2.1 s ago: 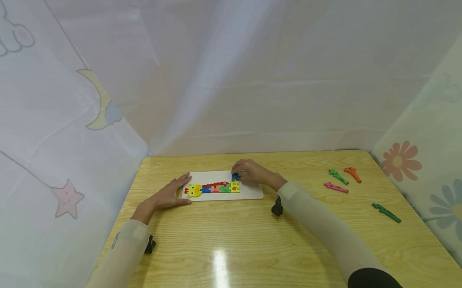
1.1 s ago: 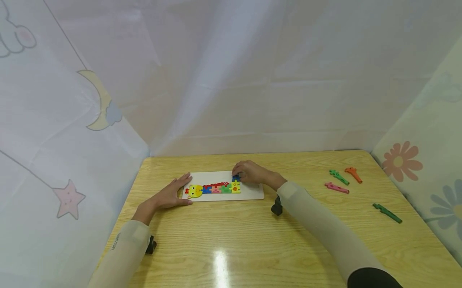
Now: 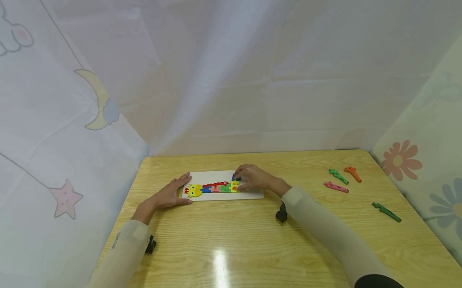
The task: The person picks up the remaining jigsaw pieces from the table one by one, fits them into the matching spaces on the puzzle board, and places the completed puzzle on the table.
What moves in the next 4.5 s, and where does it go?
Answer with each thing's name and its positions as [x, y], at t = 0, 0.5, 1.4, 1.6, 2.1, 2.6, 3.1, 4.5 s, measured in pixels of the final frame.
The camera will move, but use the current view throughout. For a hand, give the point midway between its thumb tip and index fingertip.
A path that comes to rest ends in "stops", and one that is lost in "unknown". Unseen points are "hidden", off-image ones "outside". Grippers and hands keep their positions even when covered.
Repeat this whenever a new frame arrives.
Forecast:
right hand: [240, 185] [240, 186] [250, 183] [253, 182] [264, 184] [275, 183] [287, 183] [323, 186]

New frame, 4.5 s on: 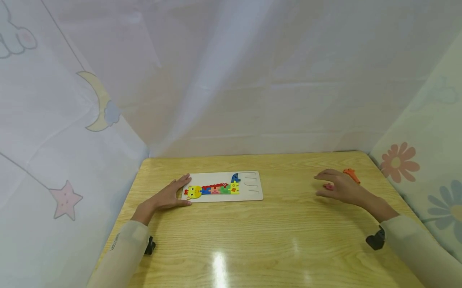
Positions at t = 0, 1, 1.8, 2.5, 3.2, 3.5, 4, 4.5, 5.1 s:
pink giraffe leg puzzle piece: [331, 187] [331, 187] [333, 188] [331, 188] [331, 187] [331, 187] [331, 187] [328, 185] [321, 184]
right hand: [322, 187] [334, 189] [336, 189] [334, 188] [333, 189] [334, 189] [334, 187] [329, 186] [323, 186]

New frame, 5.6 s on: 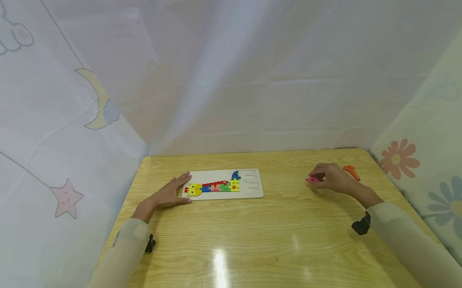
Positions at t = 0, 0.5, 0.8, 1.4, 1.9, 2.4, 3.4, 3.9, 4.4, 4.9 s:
pink giraffe leg puzzle piece: [315, 181] [309, 180] [306, 180] [299, 180] [290, 180] [280, 179] [260, 181] [254, 183] [249, 185] [247, 185]
right hand: [317, 182] [310, 182] [307, 182] [299, 182] [291, 182] [280, 182] [261, 185] [255, 186] [250, 187] [248, 189]

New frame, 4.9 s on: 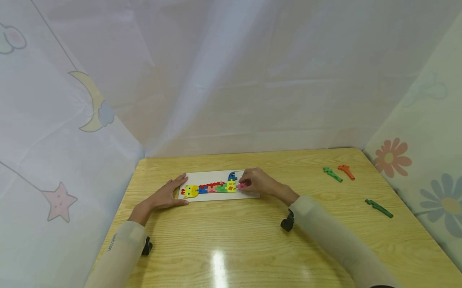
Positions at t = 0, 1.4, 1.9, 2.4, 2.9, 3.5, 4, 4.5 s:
right hand: [244, 189] [242, 191] [242, 191] [245, 188] [250, 188] [256, 188] [265, 185] [275, 182]

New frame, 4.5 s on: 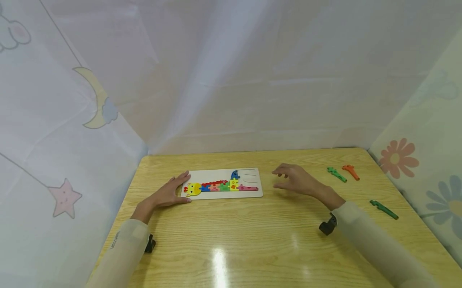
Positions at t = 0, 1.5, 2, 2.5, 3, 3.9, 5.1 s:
right hand: [278, 181] [307, 176] [319, 175] [329, 174] [334, 174] [338, 175] [338, 174]

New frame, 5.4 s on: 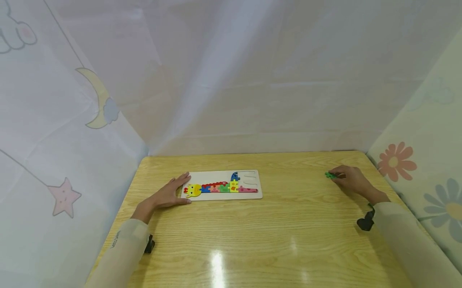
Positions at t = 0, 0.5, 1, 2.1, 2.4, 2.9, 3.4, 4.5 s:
light green giraffe leg puzzle piece: [334, 176] [331, 176] [329, 175] [322, 172] [320, 172] [317, 171] [311, 171] [298, 171]
right hand: [337, 177] [336, 177] [334, 175] [326, 174] [325, 174] [321, 172] [315, 172] [302, 173]

